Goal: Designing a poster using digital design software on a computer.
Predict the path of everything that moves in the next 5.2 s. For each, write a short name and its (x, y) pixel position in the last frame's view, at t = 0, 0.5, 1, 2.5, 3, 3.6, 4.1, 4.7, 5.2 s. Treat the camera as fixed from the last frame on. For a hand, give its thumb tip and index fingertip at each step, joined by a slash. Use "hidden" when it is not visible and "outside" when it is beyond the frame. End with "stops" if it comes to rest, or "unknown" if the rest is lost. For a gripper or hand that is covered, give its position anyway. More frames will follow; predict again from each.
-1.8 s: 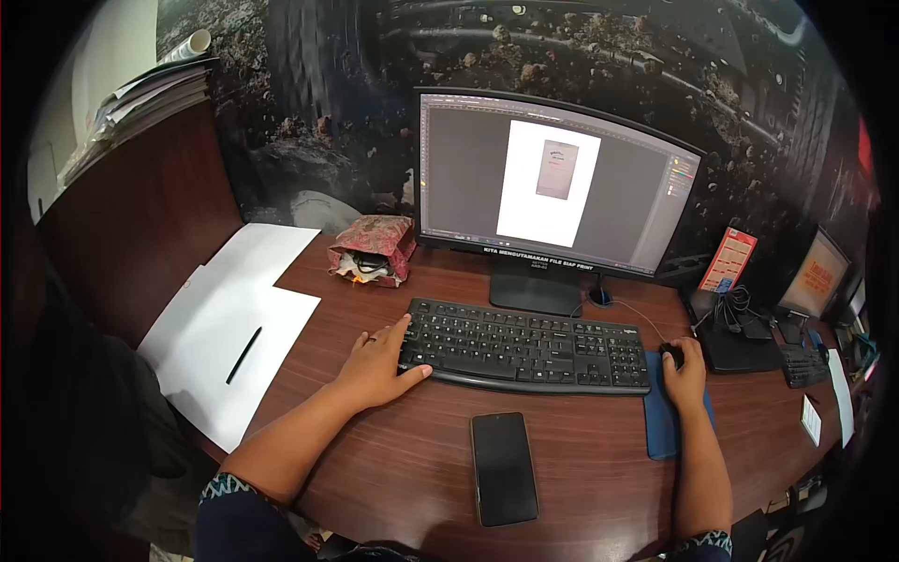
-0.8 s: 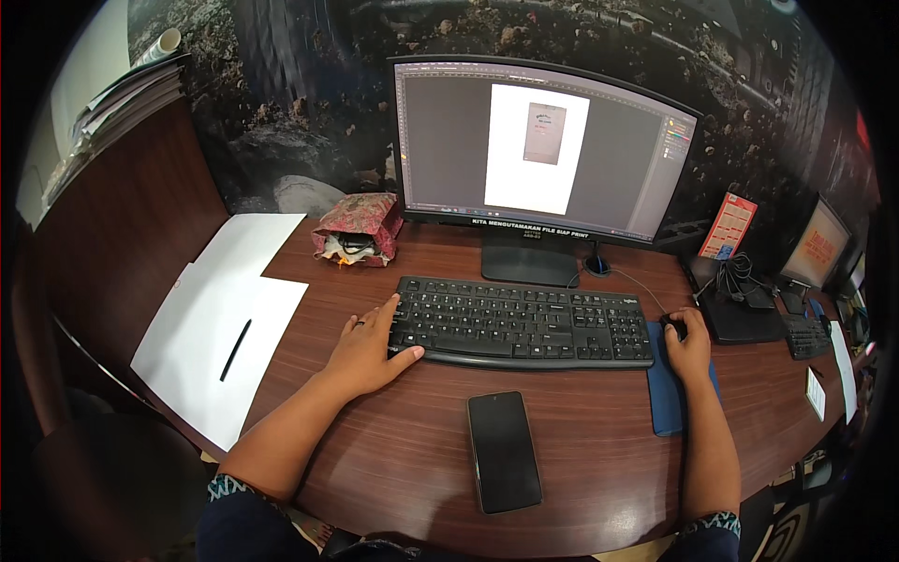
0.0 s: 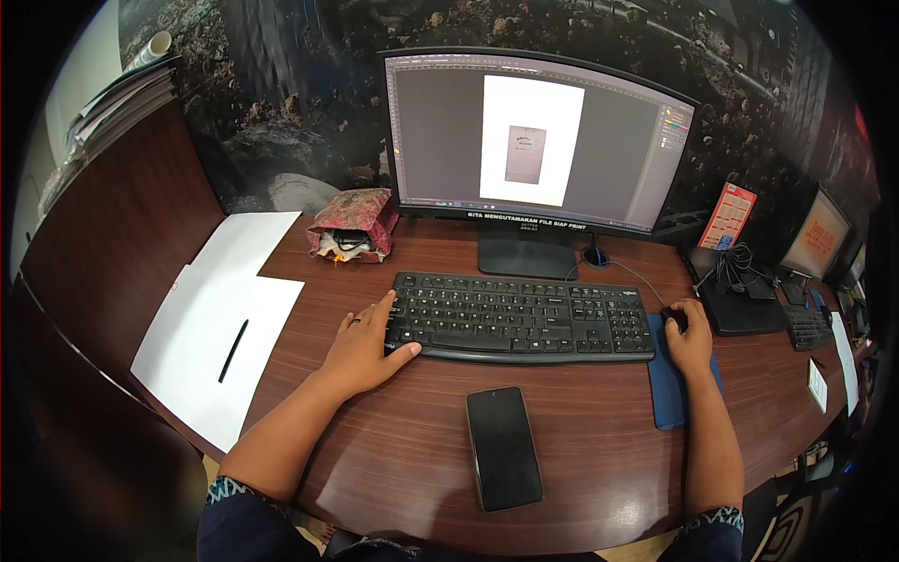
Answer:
black wired computer mouse: (680, 319) (679, 321) (682, 319) (668, 305) (672, 321) (675, 317) (673, 317) (679, 315) (681, 316)

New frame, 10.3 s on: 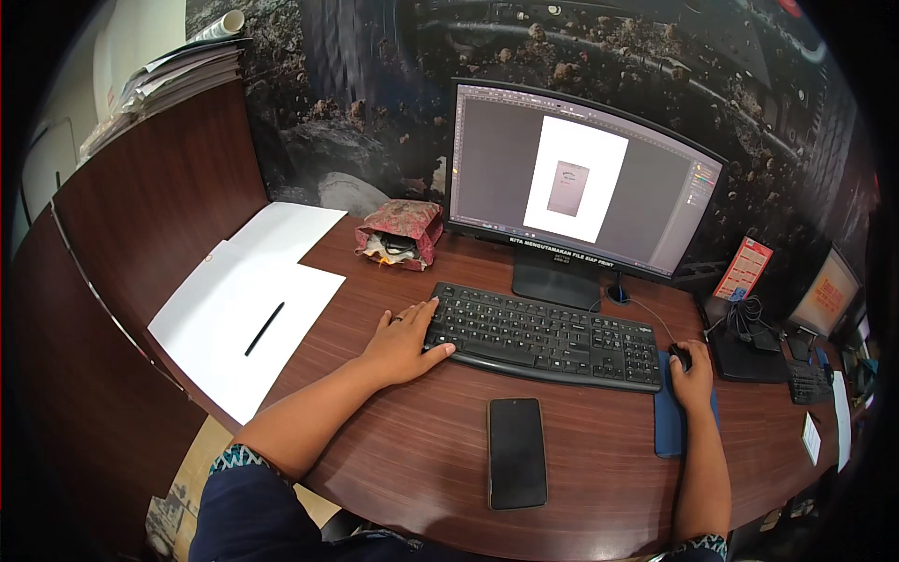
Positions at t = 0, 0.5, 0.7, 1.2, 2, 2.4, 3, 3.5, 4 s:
left hand: (450, 349)/(430, 300) (420, 320)/(442, 294) (422, 319)/(440, 293) (439, 328)/(442, 294) unknown

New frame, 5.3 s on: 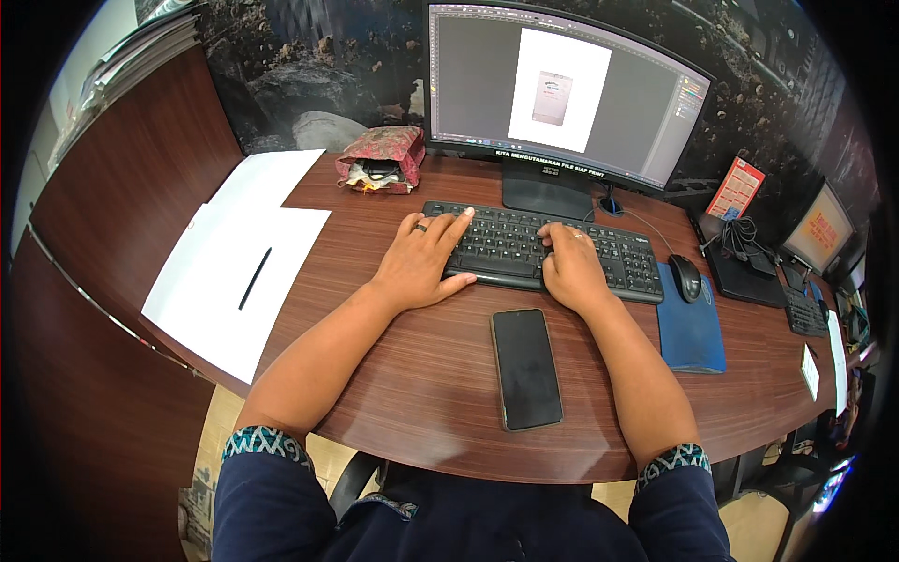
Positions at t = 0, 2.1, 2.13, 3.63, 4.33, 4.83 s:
left hand: (472, 279)/(466, 211) (490, 268)/(479, 232) (493, 266)/(480, 230) (437, 274)/(418, 247) stops
right hand: (557, 255)/(545, 234) (677, 265)/(684, 253) (676, 267)/(683, 254) (678, 274)/(682, 264) (679, 273)/(684, 264) (673, 272)/(682, 254)

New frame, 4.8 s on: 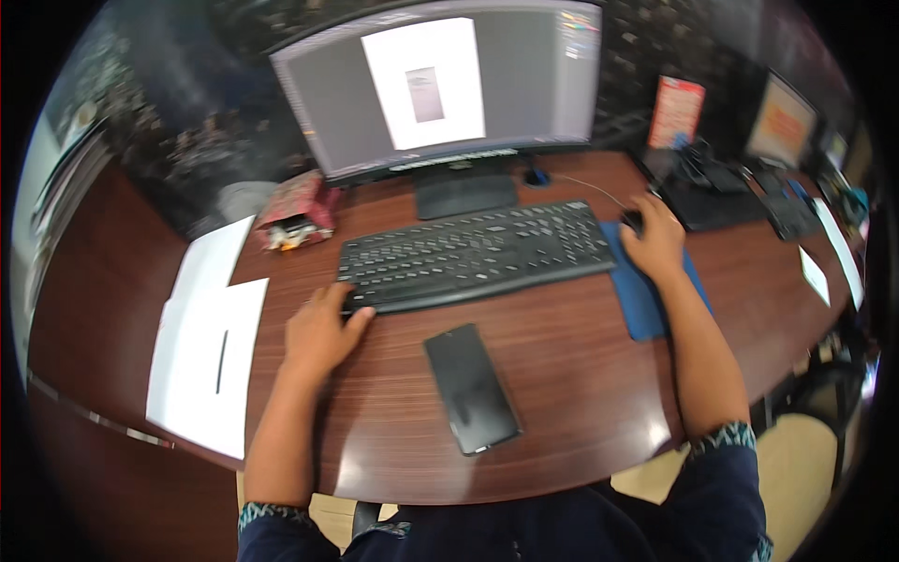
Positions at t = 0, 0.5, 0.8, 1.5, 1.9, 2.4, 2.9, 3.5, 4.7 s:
left hand: (368, 312)/(345, 288) (373, 314)/(340, 289) (366, 315)/(334, 281) (369, 314)/(337, 279) (370, 313)/(337, 279) (371, 314)/(338, 280) (394, 305)/(379, 284) (436, 300)/(431, 272) (372, 292)/(327, 258)

